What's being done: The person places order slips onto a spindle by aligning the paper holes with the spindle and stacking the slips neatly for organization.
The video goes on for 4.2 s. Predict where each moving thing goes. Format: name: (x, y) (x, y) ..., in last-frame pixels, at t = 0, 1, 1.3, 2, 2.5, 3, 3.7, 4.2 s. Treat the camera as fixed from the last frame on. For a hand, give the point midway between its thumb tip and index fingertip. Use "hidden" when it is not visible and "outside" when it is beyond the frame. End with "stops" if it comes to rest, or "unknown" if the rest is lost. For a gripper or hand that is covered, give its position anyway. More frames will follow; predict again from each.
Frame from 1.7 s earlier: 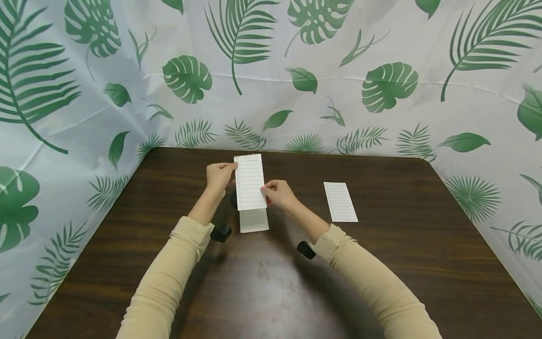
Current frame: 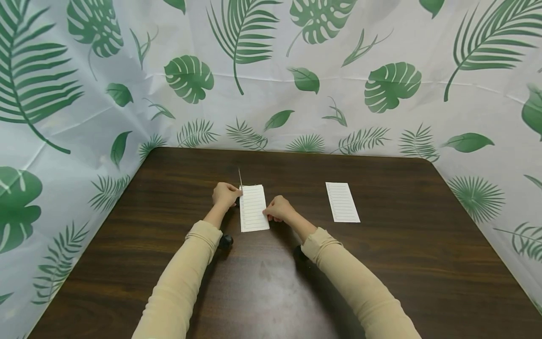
right hand: (274, 214) (276, 213) (277, 212) (288, 207) (303, 203) (329, 196) (354, 192) (354, 202)

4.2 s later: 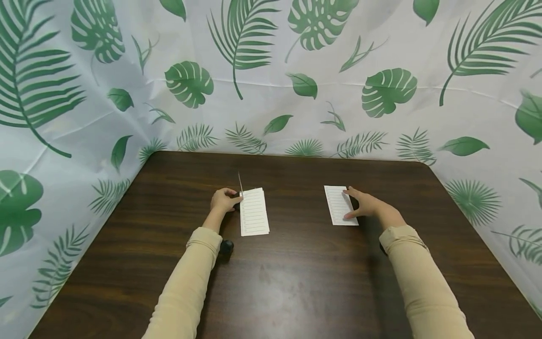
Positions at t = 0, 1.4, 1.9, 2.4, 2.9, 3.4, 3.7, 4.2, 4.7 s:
white lined order slip: (340, 205) (343, 205) (342, 204) (343, 197) (343, 195) (343, 189) (339, 187) (323, 188) (303, 190)
left hand: (249, 196) (247, 195) (247, 195) (247, 194) (247, 193) (246, 194) (243, 193) (240, 188) (258, 188)
right hand: (352, 205) (353, 207) (353, 204) (363, 197) (364, 200) (364, 196) (358, 194) (342, 193) (323, 194)

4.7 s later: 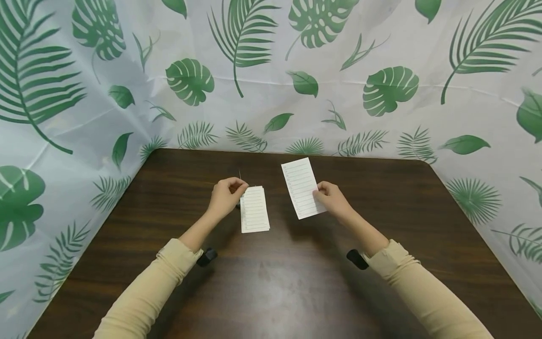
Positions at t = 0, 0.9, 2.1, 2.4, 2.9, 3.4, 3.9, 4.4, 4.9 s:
white lined order slip: (302, 188) (277, 194) (255, 177) (254, 180) (253, 181) (250, 182) (251, 186) (253, 196) (253, 203)
left hand: (257, 186) (273, 184) (250, 162) (249, 164) (248, 166) (247, 167) (248, 170) (249, 180) (249, 187)
right hand: (322, 193) (298, 199) (273, 189) (272, 191) (271, 192) (269, 195) (270, 200) (271, 209) (273, 214)

